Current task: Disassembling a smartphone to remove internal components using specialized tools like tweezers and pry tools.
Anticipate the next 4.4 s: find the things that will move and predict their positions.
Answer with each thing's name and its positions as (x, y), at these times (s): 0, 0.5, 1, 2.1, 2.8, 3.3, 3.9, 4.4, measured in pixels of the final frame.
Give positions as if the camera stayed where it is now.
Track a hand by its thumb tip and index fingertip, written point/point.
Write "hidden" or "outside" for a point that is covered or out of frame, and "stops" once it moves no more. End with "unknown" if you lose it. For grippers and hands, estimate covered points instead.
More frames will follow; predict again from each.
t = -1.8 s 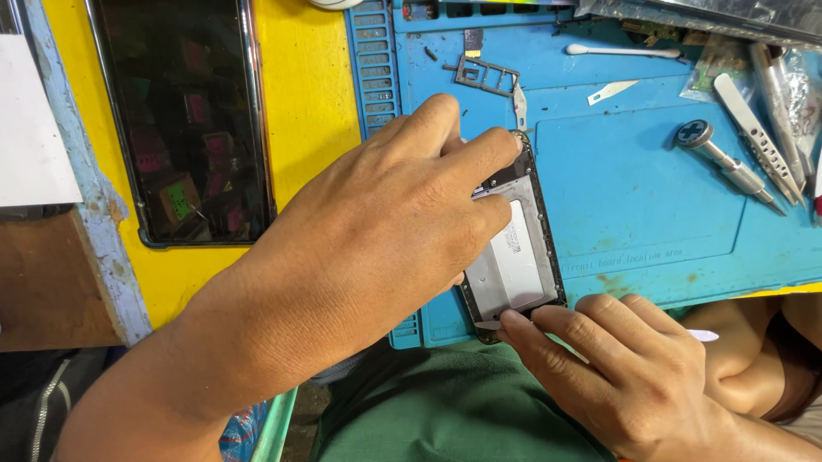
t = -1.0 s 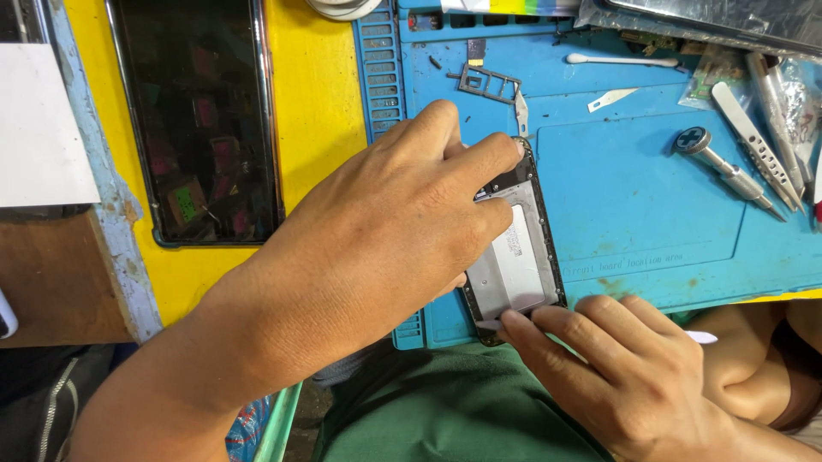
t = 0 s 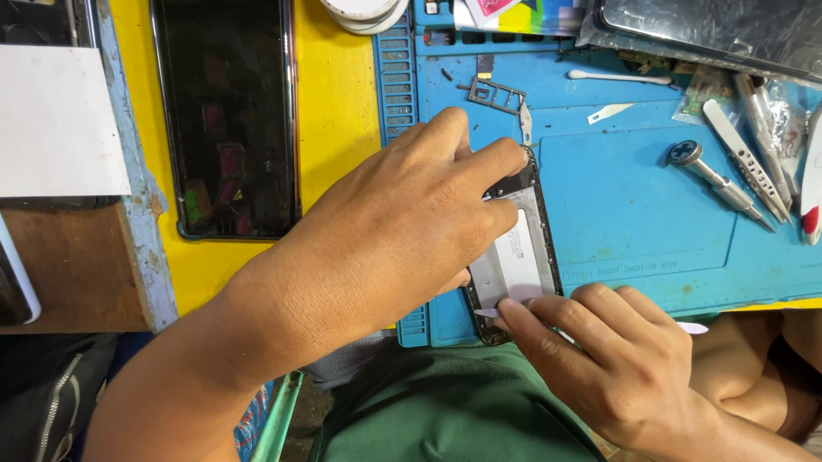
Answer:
opened smartphone frame with silver plate: (510, 248) (511, 249) (509, 248) (500, 248) (500, 248) (496, 242) (496, 250) (524, 263)
slim metal scalpel: (591, 321) (591, 316) (589, 308) (581, 296) (584, 285) (576, 264) (570, 236) (715, 260)
left hand: (448, 247)/(454, 240) (446, 227)/(454, 241) (444, 220)/(459, 240) (453, 217)/(453, 244) (454, 209)/(464, 237) (446, 204)/(492, 213) (448, 207)/(523, 189) (490, 274)/(574, 237)
right hand: (499, 325)/(508, 304) (506, 319)/(505, 300) (512, 307)/(502, 291) (504, 295)/(493, 280) (503, 282)/(497, 273) (494, 261)/(482, 248) (489, 233)/(480, 227) (652, 228)/(664, 223)

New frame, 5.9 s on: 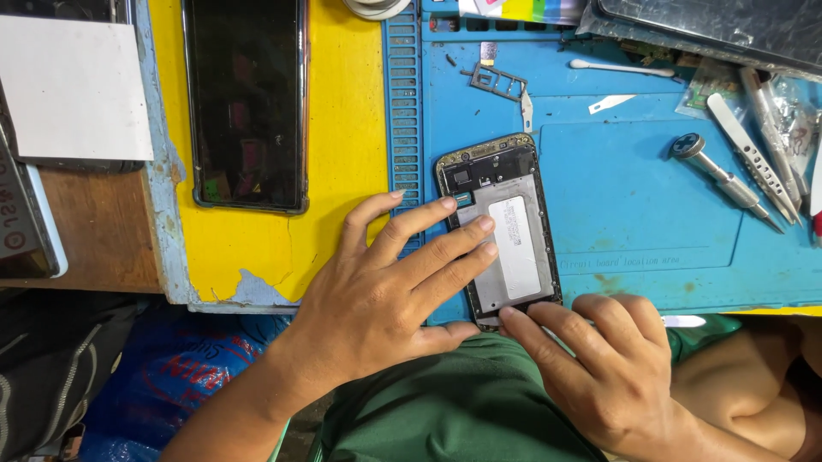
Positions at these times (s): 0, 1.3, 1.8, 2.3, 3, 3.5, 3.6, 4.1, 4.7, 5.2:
opened smartphone frame with silver plate: (500, 232) (498, 233) (501, 234) (511, 249) (568, 344) (455, 291) (451, 282) (476, 270) stops
slim metal scalpel: (591, 322) (585, 276) (588, 245) (640, 232) (760, 261) (620, 319) (611, 317) (616, 318) (623, 322) (623, 320)
left hand: (477, 321)/(488, 251) (477, 327)/(501, 230) (475, 326)/(493, 219) (490, 354)/(496, 212) (520, 285)/(524, 312) (450, 261)/(462, 161) (449, 249)/(455, 158) (487, 250)/(463, 157) stops
right hand: (517, 327)/(509, 312) (524, 281)/(498, 271) (529, 248)/(491, 233) (570, 225)/(551, 214) (685, 228)/(697, 221) (533, 329)/(538, 313) (521, 324)/(529, 312) (539, 333)/(534, 310) (567, 336)/(534, 310) (567, 330)/(539, 304)

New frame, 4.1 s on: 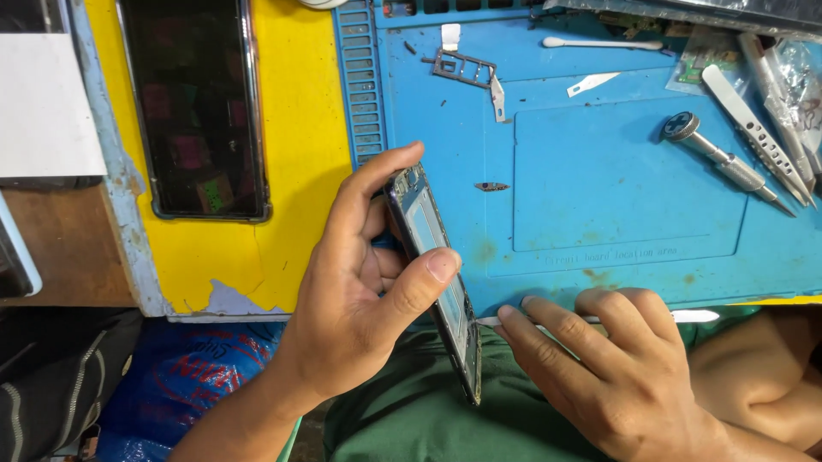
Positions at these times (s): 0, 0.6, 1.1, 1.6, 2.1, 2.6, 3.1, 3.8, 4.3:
slim metal scalpel: (596, 320) (602, 325) (603, 321) (606, 324) (608, 320) (604, 313) (605, 315) (599, 284) (600, 278)
right hand: (515, 336)/(509, 313) (541, 340)/(510, 312) (542, 334)/(514, 306) (542, 343)/(515, 309) (537, 334)/(516, 306) (533, 326)/(513, 300) (535, 326)/(516, 301) (517, 295)/(501, 271) (524, 302)/(499, 267)

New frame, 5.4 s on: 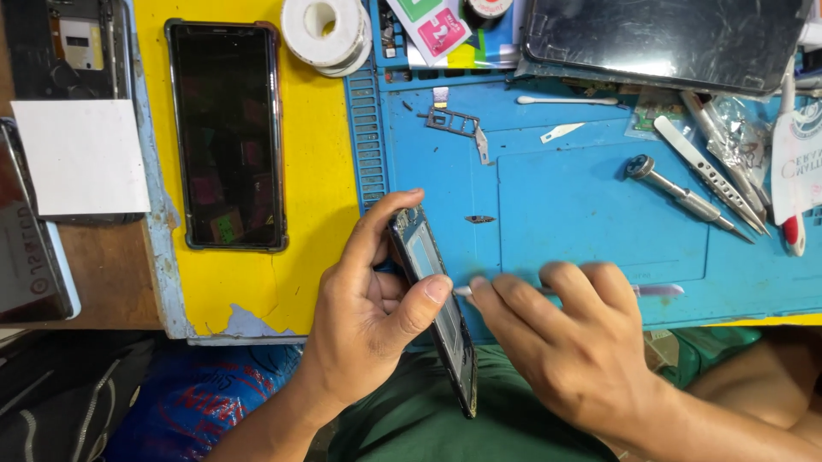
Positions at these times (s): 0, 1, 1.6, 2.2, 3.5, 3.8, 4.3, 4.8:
opened smartphone frame with silver plate: (434, 305) (439, 319) (456, 304) (483, 280) stops
slim metal scalpel: (568, 290) (697, 349) (575, 354) (582, 350) (569, 348) (569, 348) (567, 342) (565, 329)
left hand: (443, 281)/(420, 203) (375, 345)/(334, 267) (474, 411)/(489, 363) (542, 461)/(530, 457) (480, 349)/(461, 275) (479, 348)/(462, 276) (474, 347)/(463, 276) (473, 352)/(467, 277)
right hand: (495, 308)/(479, 282) (614, 320)/(618, 301) (519, 350)/(501, 325) (552, 371)/(517, 346) (527, 358)/(496, 346) (525, 357)/(498, 348) (521, 349)/(494, 340) (523, 333)/(490, 328)

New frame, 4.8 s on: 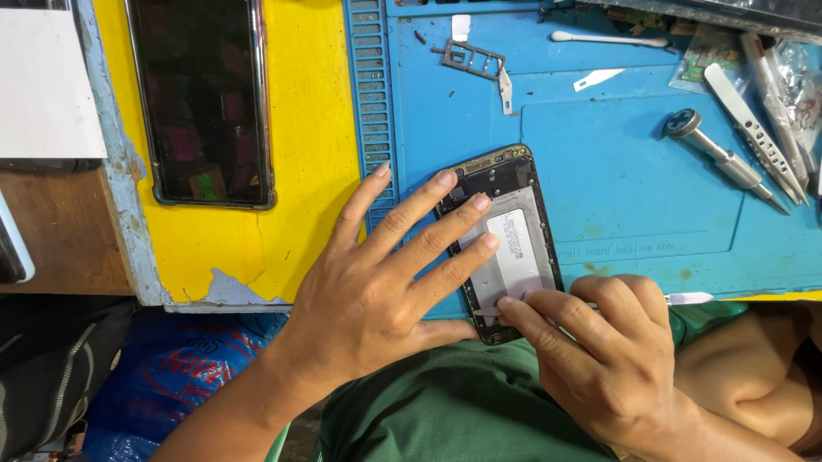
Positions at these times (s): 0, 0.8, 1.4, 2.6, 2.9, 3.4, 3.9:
slim metal scalpel: (592, 305) (597, 314) (587, 270) (575, 411) (567, 415) (551, 423) (543, 410)
left hand: (487, 327)/(486, 246) (490, 327)/(485, 243) (497, 335)/(491, 228) (493, 328)/(492, 227) (489, 326)/(488, 226) stops
right hand: (544, 308)/(508, 302) (550, 321)/(511, 309) (530, 269)/(495, 268) (550, 409)/(536, 375) (536, 400)/(525, 373) (533, 413)/(515, 381) (528, 400)/(508, 366)

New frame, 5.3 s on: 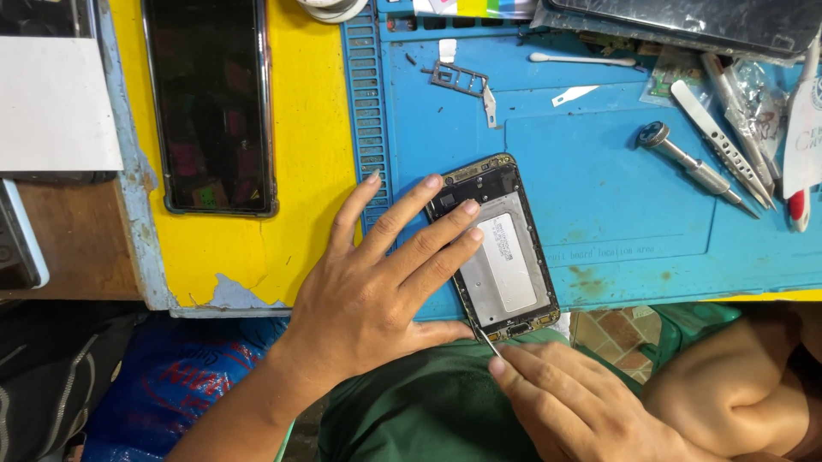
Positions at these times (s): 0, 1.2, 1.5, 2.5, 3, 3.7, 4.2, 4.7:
slim metal scalpel: (533, 403) (567, 368) (571, 370) (528, 398) (533, 401) (541, 387) (534, 372) (560, 363)
right hand: (514, 399)/(495, 361) (532, 359)/(550, 368) (531, 363)/(556, 374) (505, 379)/(512, 374) (505, 375)/(515, 384) (509, 380)/(509, 366) (500, 353)/(504, 339) (513, 349)/(525, 355)

